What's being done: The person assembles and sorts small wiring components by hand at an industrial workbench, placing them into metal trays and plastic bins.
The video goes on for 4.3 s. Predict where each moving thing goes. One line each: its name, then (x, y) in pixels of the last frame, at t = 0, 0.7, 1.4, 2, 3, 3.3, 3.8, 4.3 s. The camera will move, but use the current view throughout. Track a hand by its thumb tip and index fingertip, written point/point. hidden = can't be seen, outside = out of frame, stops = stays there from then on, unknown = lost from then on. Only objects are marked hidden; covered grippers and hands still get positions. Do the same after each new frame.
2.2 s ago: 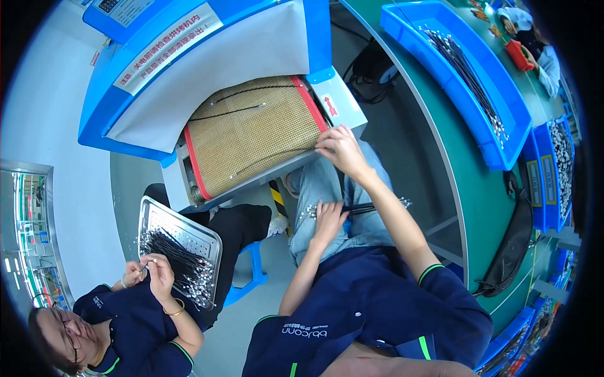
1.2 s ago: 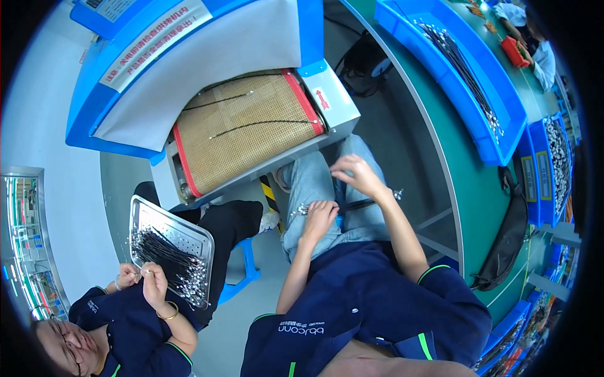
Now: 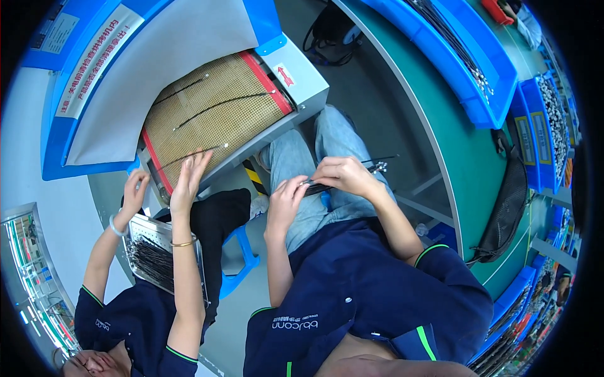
black cable with metal ends: (351, 164) (342, 170) (319, 172) (323, 162) (291, 176) (284, 175) (284, 176) (278, 175)
left hand: (306, 184)/(305, 177) (303, 184)/(301, 180) (278, 187)/(275, 183) (268, 181)/(261, 172) (275, 176)/(277, 171) (264, 177)/(265, 172) (266, 178)/(266, 172) (256, 180)/(258, 174)
right hand: (318, 182)/(315, 177) (314, 183)/(314, 179) (309, 178)/(305, 171) (322, 165)/(321, 159) (316, 167)/(317, 161) (326, 158)/(326, 153) (327, 161)/(328, 157) (331, 156)/(328, 147)

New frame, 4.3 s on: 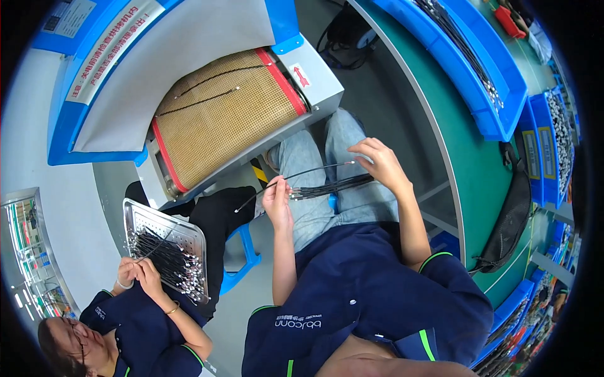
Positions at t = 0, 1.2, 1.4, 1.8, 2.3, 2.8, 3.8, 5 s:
black cable with metal ends: (291, 176) (229, 113) (231, 112) (235, 93) stops
bundle of black cables: (335, 187) (332, 200) (334, 199) (340, 190) (336, 217) (324, 227) (314, 201) (335, 193)
left hand: (278, 179)/(280, 174) (319, 213)/(320, 204) (321, 210)/(323, 202) (329, 197)/(327, 192) (325, 231)/(326, 227) (301, 253)/(300, 250) (265, 212)/(264, 207) (307, 173)/(308, 171)
right hand: (354, 161)/(352, 151) (252, 114)/(254, 110) (259, 110)/(259, 104) (325, 162)/(322, 154) (350, 231)/(349, 223) (326, 251)/(330, 244) (308, 198)/(309, 195) (317, 168)/(315, 165)

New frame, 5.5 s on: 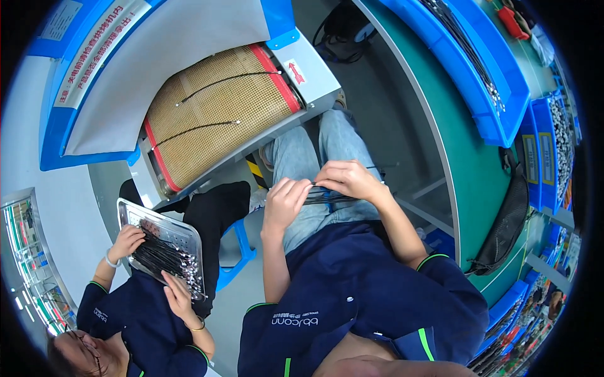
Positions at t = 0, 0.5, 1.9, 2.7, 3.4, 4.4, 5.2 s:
black cable with metal ends: (351, 172) (358, 172) (340, 176) (299, 179) (296, 182) (223, 192) (214, 155)
bundle of black cables: (328, 197) (328, 197) (328, 197) (328, 197) (328, 197) (328, 197) (317, 192)
left hand: (310, 187)/(308, 181) (312, 187)/(312, 182) (323, 178)/(319, 165) (275, 186)/(276, 178) (275, 185)/(276, 178) (214, 198)/(215, 190) (192, 166)/(193, 158)
right hand: (321, 183)/(320, 178) (324, 185)/(323, 180) (339, 180)/(341, 172) (362, 174)/(363, 169) (357, 178)/(360, 173) (269, 188)/(280, 189) (296, 194)/(303, 194)

